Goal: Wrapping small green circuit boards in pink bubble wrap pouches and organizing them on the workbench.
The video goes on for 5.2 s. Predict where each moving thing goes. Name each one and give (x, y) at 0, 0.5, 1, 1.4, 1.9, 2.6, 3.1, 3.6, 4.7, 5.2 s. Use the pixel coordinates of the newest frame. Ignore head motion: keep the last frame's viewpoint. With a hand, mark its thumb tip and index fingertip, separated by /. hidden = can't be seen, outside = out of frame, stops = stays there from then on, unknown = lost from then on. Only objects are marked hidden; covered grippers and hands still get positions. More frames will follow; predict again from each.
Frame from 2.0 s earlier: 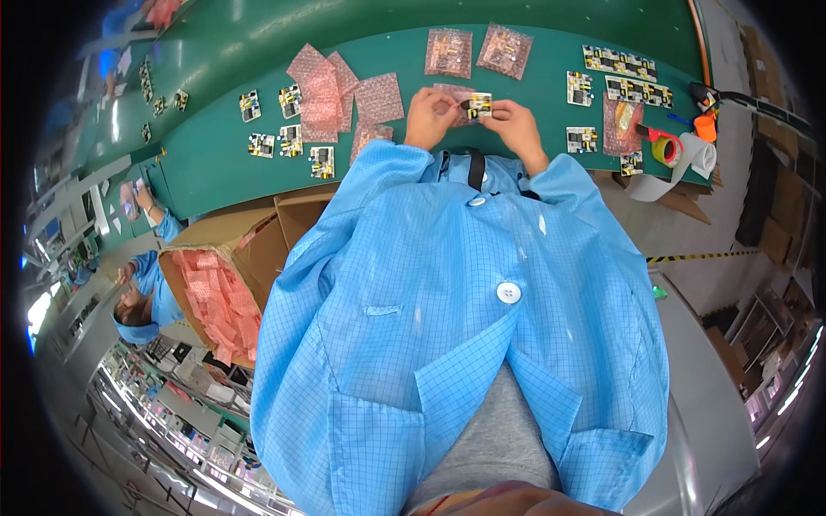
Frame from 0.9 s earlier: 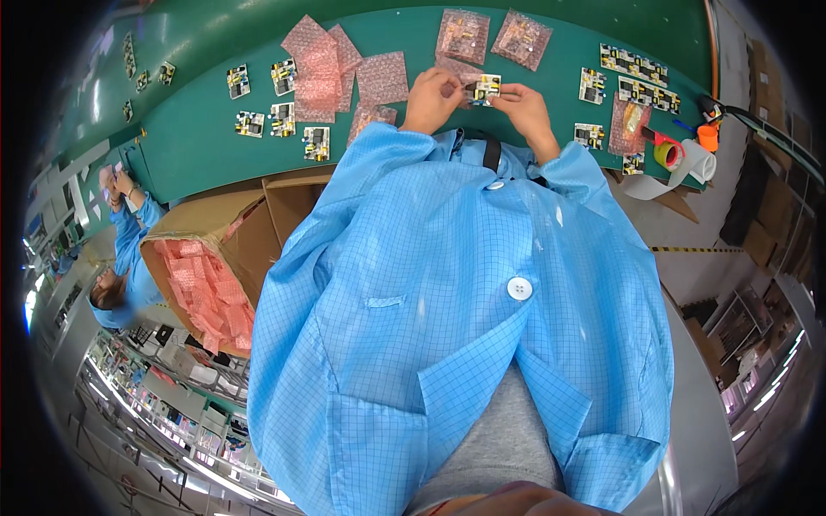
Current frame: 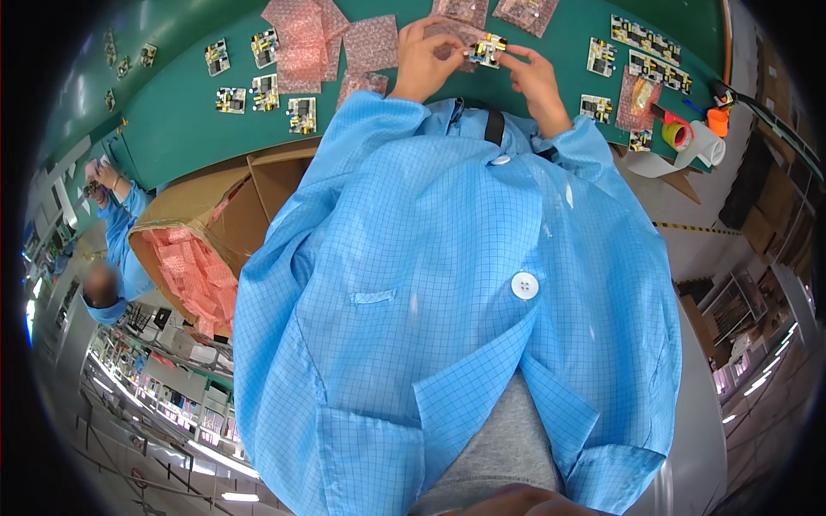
small circuit board: (485, 50) (479, 50) (463, 51) (451, 69) (453, 75) (444, 67) (419, 49) (439, 29) outside outside
pink bubble wrap pouch: (454, 40) (459, 41) (442, 51) (435, 66) (433, 67) (428, 61) (411, 47) (435, 24) (429, 0) outside
left hand: (463, 53)/(461, 48) (473, 58)/(470, 48) (399, 36)/(390, 13) (436, 74)/(445, 60) (434, 84)/(440, 69) (436, 82)/(433, 60) (436, 69)/(422, 37) (454, 59)/(468, 49) (463, 14)/(475, 19) unknown
right hand: (493, 60)/(505, 54) (487, 61)/(500, 48) (496, 62)/(490, 47) (482, 76)/(473, 57) (486, 75)/(467, 58) (484, 63)/(472, 50) (457, 59)/(450, 42) (469, 52)/(473, 32) outside outside

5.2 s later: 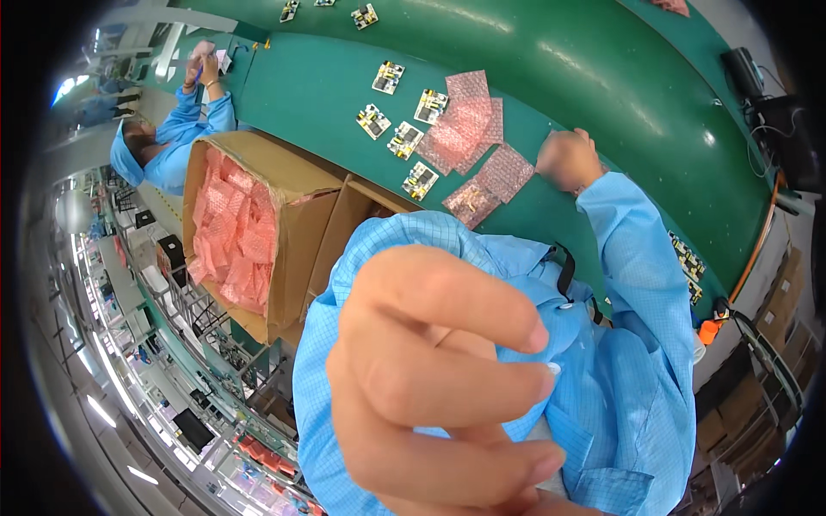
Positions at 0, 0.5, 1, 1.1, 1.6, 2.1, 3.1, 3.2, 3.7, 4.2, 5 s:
small circuit board: (645, 260) (645, 260) (645, 254) (647, 258) (614, 258) (588, 251) (570, 235) (570, 235) (573, 236) (573, 233) (581, 227)
pink bubble wrap pouch: (505, 173) (505, 173) (505, 173) (505, 173) (510, 169) (536, 219) (534, 216) (537, 217) (554, 216) (554, 215) (564, 216)
left hand: (504, 492)/outside outside outside/(656, 480) (612, 509)/(656, 479) (522, 187)/(514, 175) (536, 239)/(538, 231) (544, 226)/(543, 223) (545, 227)/(545, 224) (555, 231)/(556, 228) (557, 231)/(558, 229) (569, 234)/(572, 231)
right hand: (561, 157)/(565, 135) (601, 215)/(615, 204) (633, 253)/(653, 260) (629, 248)/(655, 256) (603, 242)/(618, 243) (586, 245)/(589, 243) (569, 243)/(574, 231) (569, 244)/(574, 232) (570, 243)/(575, 232) (571, 239)/(575, 230) (577, 237)/(584, 226)

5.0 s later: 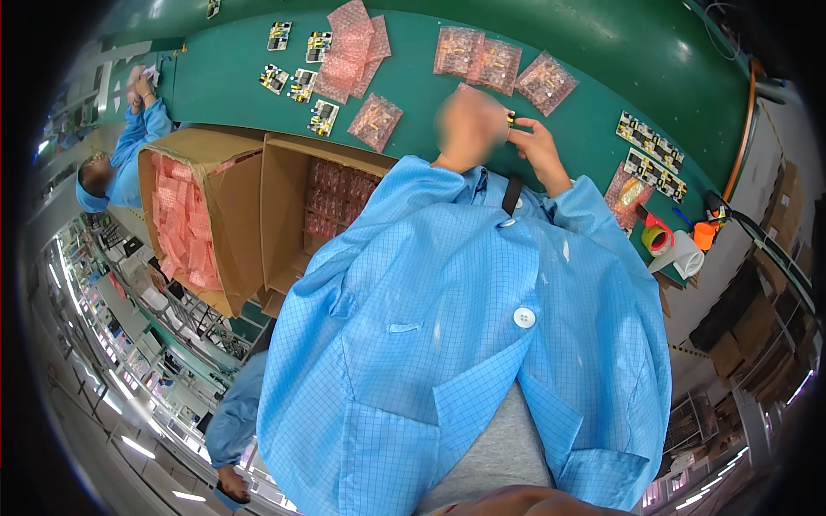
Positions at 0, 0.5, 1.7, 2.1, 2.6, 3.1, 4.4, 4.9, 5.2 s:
small circuit board: (503, 120) (500, 122) (485, 125) (480, 138) (459, 118) (411, 48) stops
pink bubble wrap pouch: (478, 111) (481, 111) (470, 117) (469, 130) (456, 117) (411, 48) stops
left hand: (491, 130)/(492, 126) (486, 124)/(487, 121) (481, 131)/(481, 131) (487, 148)/(486, 141) (452, 113)/(451, 101) (406, 104)/(408, 104) (456, 175)/(469, 162) (416, 135)/(418, 114) (339, 82)/(330, 73)
right hand: (503, 132)/(515, 122) (503, 131)/(515, 124) (495, 134)/(505, 130) (486, 146)/(495, 141) (499, 136)/(501, 123) (507, 232)/(512, 231) (517, 178)/(515, 176) (536, 191)/(534, 188) (526, 215)/(525, 212)

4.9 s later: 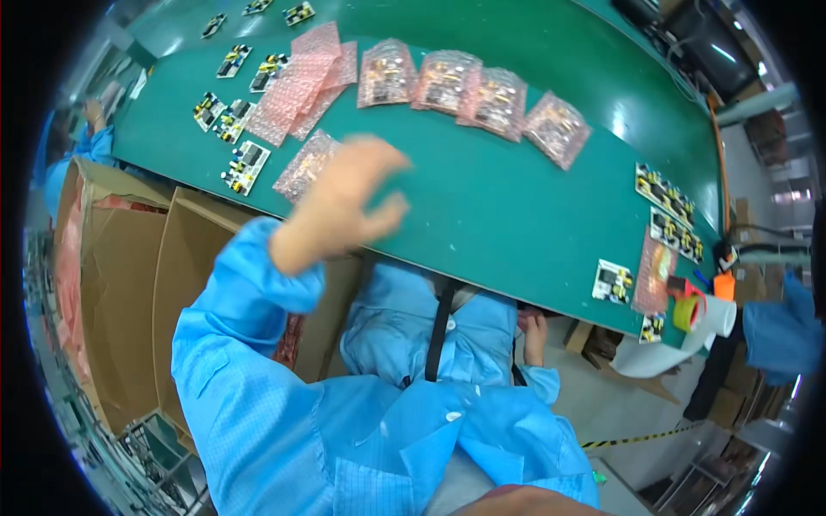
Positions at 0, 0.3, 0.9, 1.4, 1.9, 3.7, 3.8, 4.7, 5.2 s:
small circuit board: (613, 283) (613, 283) (613, 283) (613, 283) (585, 237) (518, 191) (519, 190) (520, 181) (519, 179)
pink bubble wrap pouch: (287, 101) (297, 91) (334, 77) (501, 194) (486, 169) (489, 182) (491, 182) (509, 176) (508, 175)
left hand: (390, 198)/(401, 156) (292, 122)/(285, 108) (335, 114)/(339, 100) (507, 232)/(516, 209) (493, 204)/(509, 184) (491, 190)/(500, 185) (491, 190)/(500, 185) (512, 189)/(521, 182) (521, 177)/(532, 137)
right hand: (526, 315)/(521, 311) (511, 347)/(508, 344) (499, 310)/(494, 308) (604, 332)/(631, 326) (564, 257)/(592, 200) (531, 208)/(533, 164) (532, 206)/(535, 164) (530, 201)/(535, 156) (528, 202)/(529, 156)

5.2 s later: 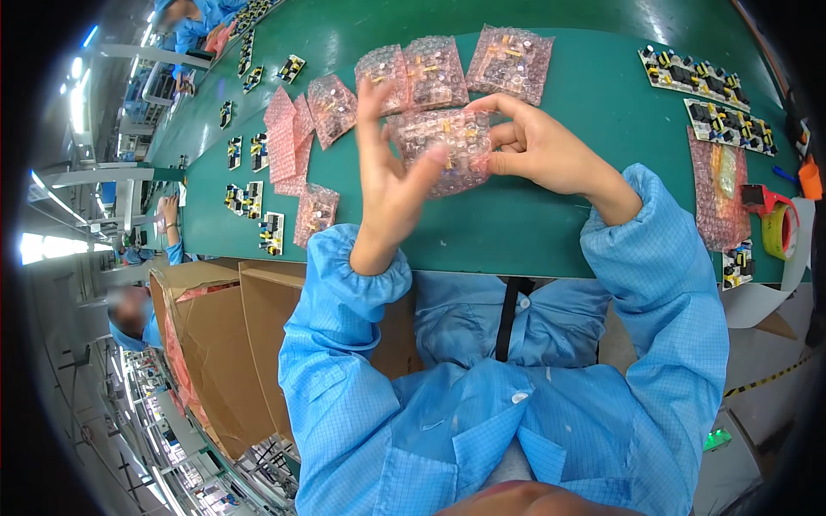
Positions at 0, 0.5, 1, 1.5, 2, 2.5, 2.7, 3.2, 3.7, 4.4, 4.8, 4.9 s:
small circuit board: (452, 148) (477, 145) (598, 70) (587, 67) stops
pink bubble wrap pouch: (441, 150) (471, 146) (597, 71) (587, 67) stops
small circuit board: (290, 67) (290, 67) (290, 67) (290, 67) (304, 62) (317, 53) (334, 19) (529, 128) (532, 131) (512, 129) (509, 139) (510, 137)
pink bubble wrap pouch: (281, 150) (281, 150) (281, 150) (275, 149) (279, 148) (291, 172) (417, 198) (458, 168) (449, 167) (453, 158) stops
left hand: (443, 148)/(428, 103) (456, 139)/(438, 112) (306, 177)/(288, 159) (305, 170)/(291, 161) (312, 163)/(298, 157) (324, 209)/(312, 208) (431, 235)/(426, 226) (477, 182)/(473, 169) (466, 169)/(464, 159) (461, 160)/(457, 151) (458, 156)/(454, 144) (458, 155)/(455, 143)
right hand: (481, 164)/(467, 114) (488, 136)/(478, 104) (603, 38)/(603, 24) (310, 65)/(328, 39) (317, 62)/(338, 44) (335, 59)/(348, 36) (365, 29)/(372, 9) (549, 150)/(542, 114) (560, 152)/(545, 116) (551, 140)/(534, 103) (540, 140)/(526, 112) (540, 136)/(527, 111)

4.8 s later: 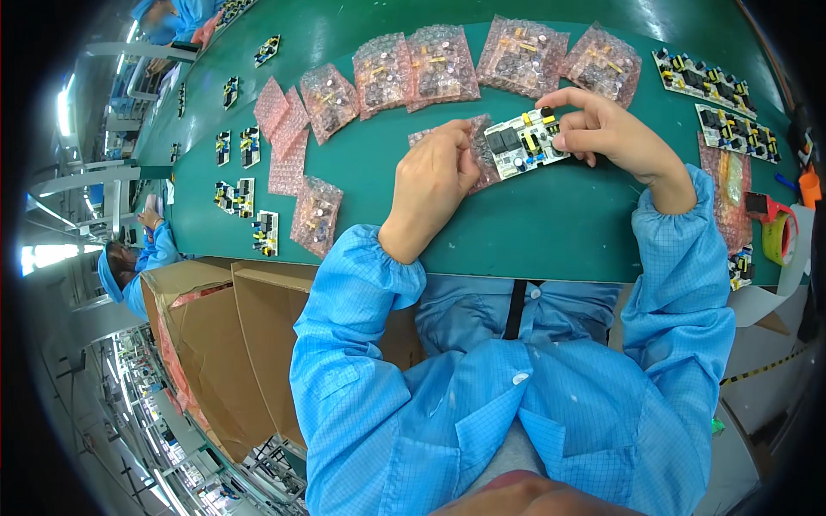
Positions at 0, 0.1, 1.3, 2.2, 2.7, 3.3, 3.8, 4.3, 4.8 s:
small circuit board: (527, 142) (527, 140) (504, 147) (497, 148) (498, 144) (490, 145) (485, 136) (471, 138) (479, 144)
pink bubble wrap pouch: (458, 155) (460, 156) (472, 152) (475, 151) (480, 147) (478, 144) (480, 136) (462, 132) (476, 141)
left hand: (464, 154)/(461, 142) (465, 153)/(463, 141) (478, 156)/(475, 146) (476, 151)/(475, 140) (484, 149)/(482, 139) (488, 146)/(484, 136) (502, 159)/(496, 151) (389, 115)/(390, 86) (460, 140)/(464, 114)
right hand: (554, 142)/(537, 110) (554, 137)/(538, 109) (527, 161)/(519, 114) (516, 162)/(520, 112) (514, 163)/(523, 110) (506, 162)/(510, 116) (502, 160)/(504, 104) (505, 163)/(504, 101) (508, 166)/(498, 101)

